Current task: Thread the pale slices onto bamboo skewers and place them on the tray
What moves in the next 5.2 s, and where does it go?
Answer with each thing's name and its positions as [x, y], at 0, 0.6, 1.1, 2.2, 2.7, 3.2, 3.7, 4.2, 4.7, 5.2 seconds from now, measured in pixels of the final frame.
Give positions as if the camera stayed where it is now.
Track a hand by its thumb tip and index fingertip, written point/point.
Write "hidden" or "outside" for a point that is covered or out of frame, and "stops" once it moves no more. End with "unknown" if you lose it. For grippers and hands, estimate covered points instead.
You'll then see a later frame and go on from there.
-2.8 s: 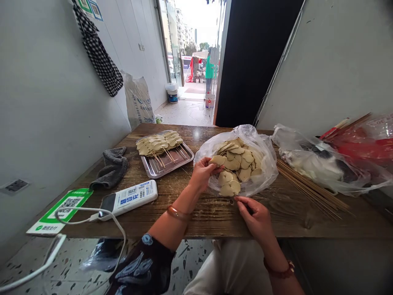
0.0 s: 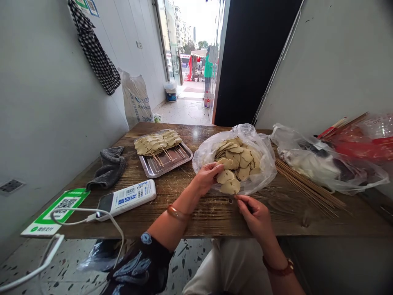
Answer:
bamboo skewer with pale slices: [231, 187] [230, 186] [230, 186] [228, 188] [224, 184] [222, 185] [219, 185] [224, 184] [224, 185] [230, 188]
pale round slice: [225, 163] [223, 163] [222, 163] [223, 166] [217, 164] [219, 164] [217, 164] [218, 164] [220, 163] [226, 166]
left hand: [226, 166]/[226, 169] [225, 166]/[226, 164] [225, 167]/[225, 163] [224, 168]/[226, 168] [218, 163]/[222, 164] [213, 158]/[224, 163] [217, 163]/[223, 165] [221, 162]/[224, 169] [223, 162]/[225, 169] [228, 167]/[233, 171]
right hand: [239, 201]/[234, 198] [237, 202]/[232, 199] [236, 202]/[232, 199] [234, 172]/[234, 168] [237, 206]/[235, 201] [232, 205]/[230, 200] [228, 202]/[226, 200] [232, 200]/[228, 198] stops

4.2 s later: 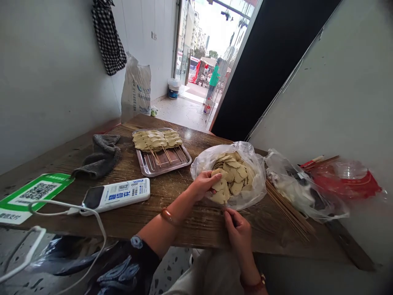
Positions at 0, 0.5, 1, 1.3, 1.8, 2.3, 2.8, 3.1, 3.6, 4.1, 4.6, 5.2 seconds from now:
bamboo skewer with pale slices: [221, 196] [222, 197] [227, 200] [228, 202] [227, 200] [232, 199] [244, 204] [243, 203] [241, 203] [240, 204] [228, 209] [227, 209]
pale round slice: [220, 175] [222, 175] [227, 179] [229, 182] [228, 178] [231, 180] [244, 184] [243, 184] [242, 184] [239, 185] [223, 190] [223, 189]
pale round slice: hidden hidden hidden hidden hidden hidden hidden hidden [220, 185] [222, 181] [218, 172] [219, 171]
left hand: [224, 175]/[224, 181] [226, 175]/[225, 181] [231, 181]/[232, 185] [233, 183]/[234, 187] [231, 180]/[233, 183] [226, 176]/[229, 179] [219, 189]/[226, 186] [218, 191]/[226, 184] [217, 184]/[219, 185] [221, 182]/[219, 180] [218, 173]/[214, 170] [218, 172]/[213, 170]
right hand: [226, 213]/[221, 210] [226, 213]/[221, 210] [228, 212]/[223, 212] [230, 212]/[225, 212] [230, 212]/[224, 212] [234, 213]/[229, 210] [247, 218]/[242, 214] [246, 218]/[241, 214] [245, 218]/[240, 214] [244, 219]/[239, 215] [236, 225]/[231, 222] [234, 223]/[230, 222]

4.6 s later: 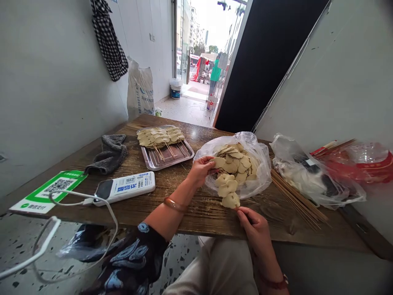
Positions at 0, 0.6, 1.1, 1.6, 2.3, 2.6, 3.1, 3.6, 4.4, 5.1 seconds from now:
pale round slice: [219, 162] [219, 161] [220, 162] [220, 163] [223, 164] [223, 164] [226, 166] [229, 167] [225, 168] [223, 167]
left hand: [218, 162]/[215, 160] [218, 161]/[214, 160] [221, 165]/[219, 164] [219, 163]/[214, 160] [222, 164]/[218, 163] [223, 165]/[218, 163] [226, 171]/[222, 168] [228, 168]/[231, 170] [228, 171]/[229, 171] [226, 172]/[226, 172]

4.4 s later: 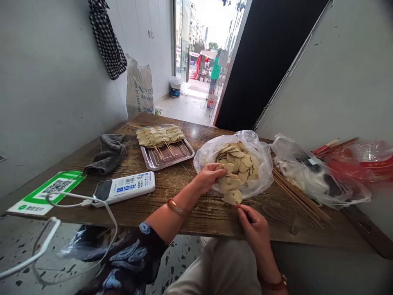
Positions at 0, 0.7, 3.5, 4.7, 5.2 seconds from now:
bamboo skewer with pale slices: [233, 195] [230, 191] [167, 135] [145, 146] [141, 145]
pale round slice: [227, 168] [224, 167] [161, 121] hidden hidden
right hand: [239, 209]/[235, 208] [238, 213]/[236, 210] [176, 141]/[175, 143] [154, 156]/[152, 158] [154, 153]/[152, 154]

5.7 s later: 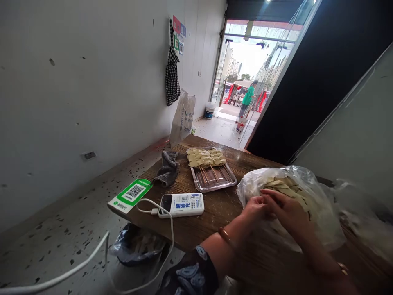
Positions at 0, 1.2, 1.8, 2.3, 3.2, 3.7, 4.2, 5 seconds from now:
bamboo skewer: hidden hidden hidden [379, 256] [309, 250] [309, 247] [294, 242] [291, 241]
pale oval slice: hidden hidden hidden hidden hidden [272, 209] [281, 208] [283, 202]
left hand: [275, 199]/[276, 203] [280, 203]/[275, 204] [280, 205]/[273, 205] [282, 203]/[275, 203] [272, 215]/[278, 208] [271, 212]/[275, 212] [284, 207]/[277, 205] [285, 204]/[276, 198]

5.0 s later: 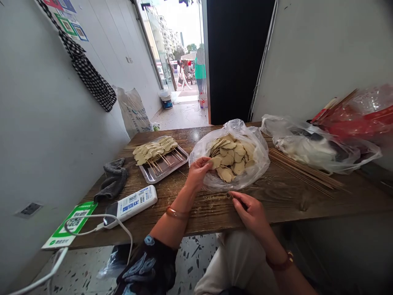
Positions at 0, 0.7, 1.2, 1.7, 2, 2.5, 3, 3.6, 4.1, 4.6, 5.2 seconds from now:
bamboo skewer: [227, 188] [226, 188] [227, 189] [226, 188] [226, 189] [227, 188] [230, 188] [230, 189] [233, 188] [237, 187] [241, 186]
pale oval slice: [216, 162] [216, 162] [217, 164] [216, 165] [219, 165] [219, 164] [226, 168] [224, 172] [232, 179] [236, 178] [239, 177]
left hand: [214, 163]/[212, 161] [217, 166]/[215, 165] [216, 165]/[214, 165] [213, 164]/[212, 164] [216, 166]/[214, 165] [218, 166]/[215, 165] [224, 171]/[220, 170] [225, 170]/[225, 175] [235, 180]/[229, 186] [221, 174]/[226, 170] [221, 178]/[222, 172]

